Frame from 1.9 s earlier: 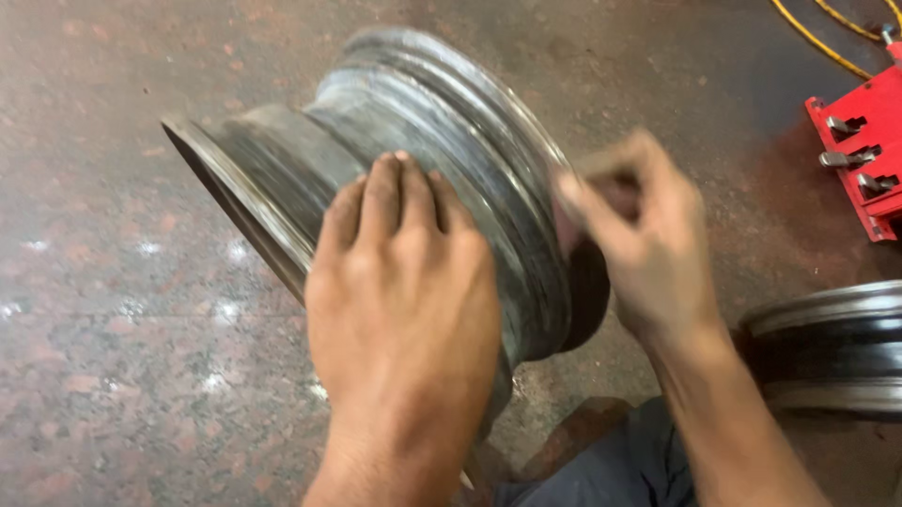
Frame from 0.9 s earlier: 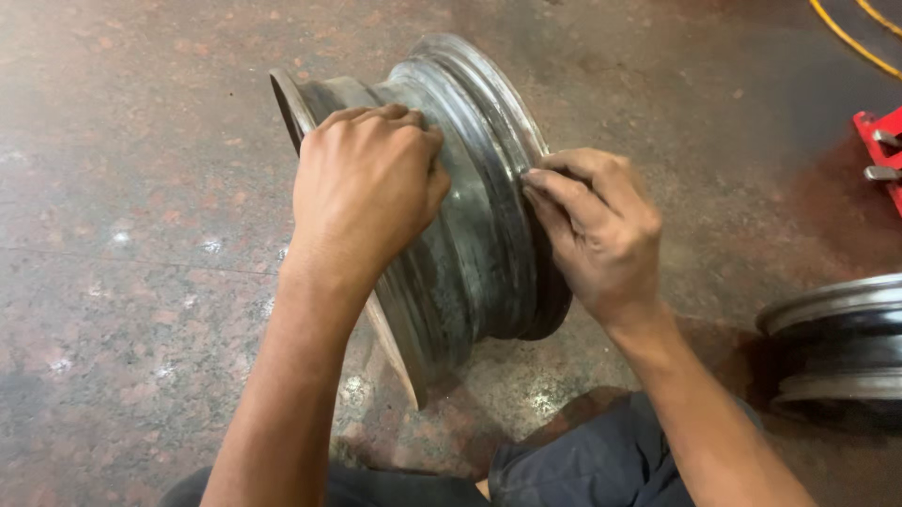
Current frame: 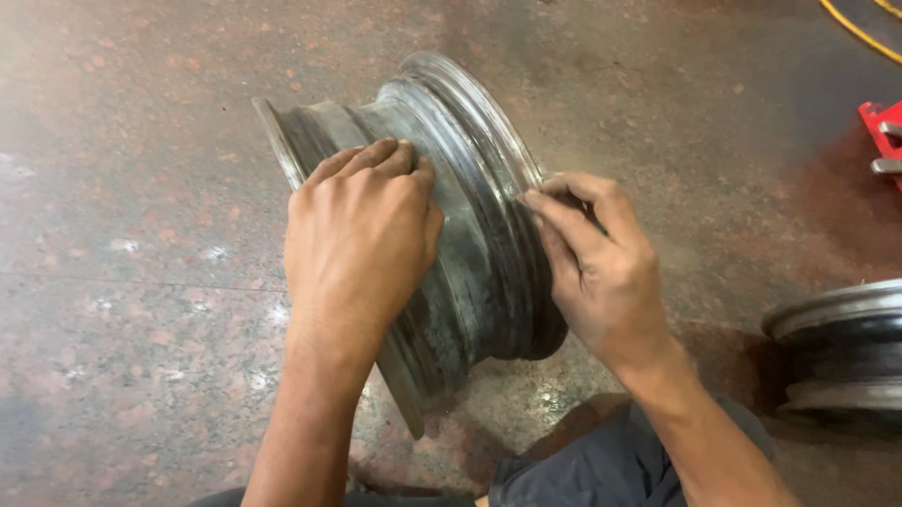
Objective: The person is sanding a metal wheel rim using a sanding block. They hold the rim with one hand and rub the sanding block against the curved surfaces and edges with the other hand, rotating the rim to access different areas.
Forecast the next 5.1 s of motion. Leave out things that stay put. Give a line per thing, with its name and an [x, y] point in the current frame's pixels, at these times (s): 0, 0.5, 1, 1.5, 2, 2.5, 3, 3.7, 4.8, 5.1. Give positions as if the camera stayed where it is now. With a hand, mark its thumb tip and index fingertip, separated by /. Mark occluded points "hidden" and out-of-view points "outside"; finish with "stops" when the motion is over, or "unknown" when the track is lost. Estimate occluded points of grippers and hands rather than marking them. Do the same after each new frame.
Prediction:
grey metal wheel rim: [423, 232] [421, 234] [405, 200] [374, 190] [375, 180] [383, 174] [376, 181] [373, 184] [376, 174] [383, 185]
folded maroon sandpaper: [578, 208] [569, 217] [561, 224] [553, 231] [533, 222] [538, 166] [532, 169] [482, 105] [523, 161] [543, 244]
left hand: [425, 192]/[419, 165] [425, 205]/[413, 168] [419, 206]/[405, 164] [413, 183]/[403, 192] [427, 181]/[417, 192] [413, 200]/[411, 168] [412, 211]/[412, 175] [416, 230]/[410, 191] [423, 214]/[418, 199] [415, 199]/[402, 184]
right hand: [528, 210]/[519, 191] [511, 161]/[504, 149] [515, 178]/[509, 164] [544, 222]/[553, 196] [496, 226]/[530, 196] [513, 150]/[528, 156] [509, 162]/[519, 162] [480, 108]/[484, 105] [498, 148]/[517, 155] [518, 200]/[535, 217]

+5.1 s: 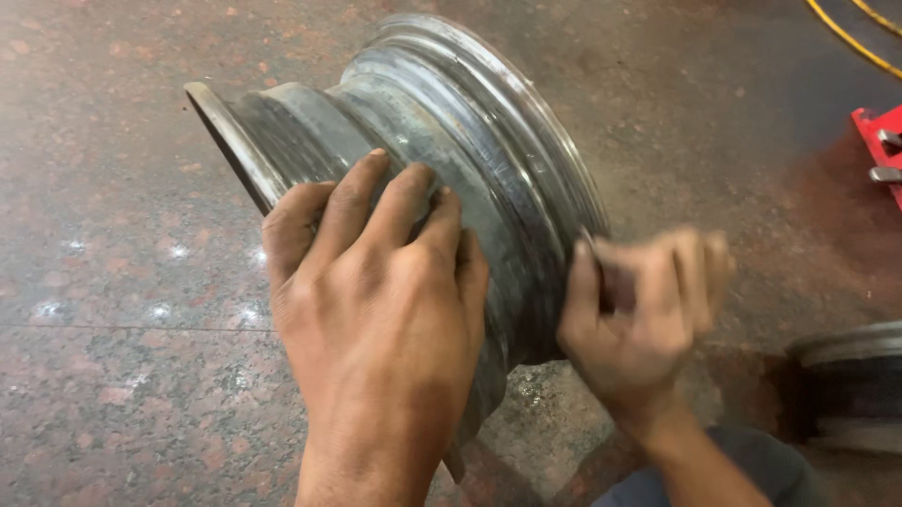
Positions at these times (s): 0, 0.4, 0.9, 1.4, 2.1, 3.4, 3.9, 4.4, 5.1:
grey metal wheel rim: [416, 211] [417, 213] [430, 228] [408, 205] [410, 237] [378, 270] [370, 275] [390, 267] [432, 310]
folded maroon sandpaper: [609, 276] [609, 265] [644, 329] [599, 324] [643, 314] [520, 180] [491, 105] [433, 61] [600, 285]
left hand: [460, 229]/[439, 209] [469, 235]/[452, 221] [447, 328]/[370, 306] [413, 338]/[407, 336] [373, 305]/[379, 316] [364, 261]/[231, 188] [373, 308]/[247, 215] [386, 324]/[247, 228] [335, 246]/[223, 152]
right hand: [575, 222]/[596, 242] [576, 222]/[595, 244] [617, 317]/[628, 310] [582, 312]/[596, 301] [622, 297]/[633, 294] [487, 178]/[514, 163] [474, 133]/[506, 96] [414, 102]/[439, 93] [527, 256]/[575, 264]

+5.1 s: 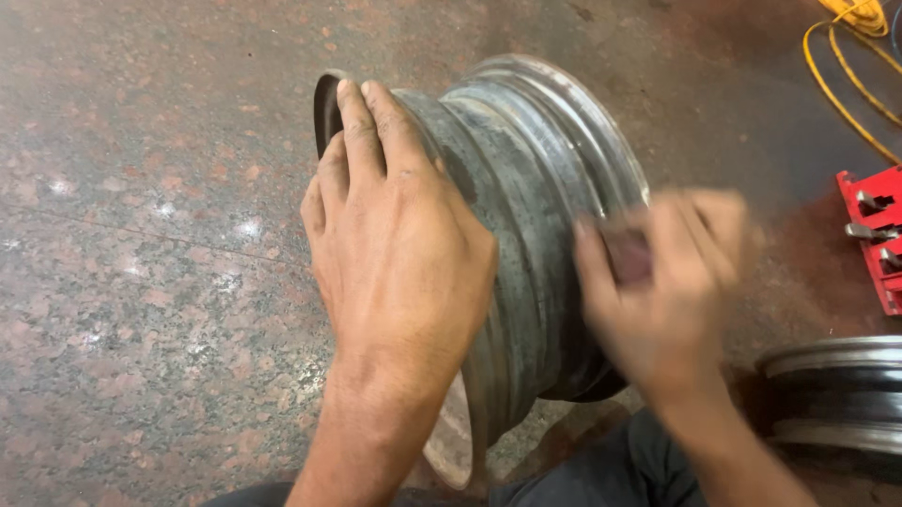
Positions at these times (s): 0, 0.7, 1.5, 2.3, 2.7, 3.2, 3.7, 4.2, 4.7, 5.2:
grey metal wheel rim: [493, 246] [501, 226] [495, 229] [486, 219] [494, 230] [508, 245] [506, 238] [496, 250] [490, 242] [494, 216]
folded maroon sandpaper: [627, 253] [624, 238] [620, 215] [565, 141] [627, 260] [606, 327] [583, 315] [542, 195] [601, 319] [611, 214]
left hand: [424, 181]/[354, 85] [415, 161]/[349, 73] [433, 178]/[357, 95] [428, 199]/[359, 111] [427, 189]/[359, 93] [422, 193]/[362, 110] [422, 193]/[365, 110] [408, 197]/[356, 116] [410, 199]/[352, 109] [419, 183]/[365, 90]
right hand: [569, 223]/[609, 235] [572, 210]/[617, 211] [562, 191]/[610, 183] [531, 148]/[554, 125] [575, 232]/[620, 245] [544, 308]/[569, 307] [530, 266]/[537, 271] [502, 179]/[522, 211] [564, 281]/[592, 286] [568, 192]/[612, 188]

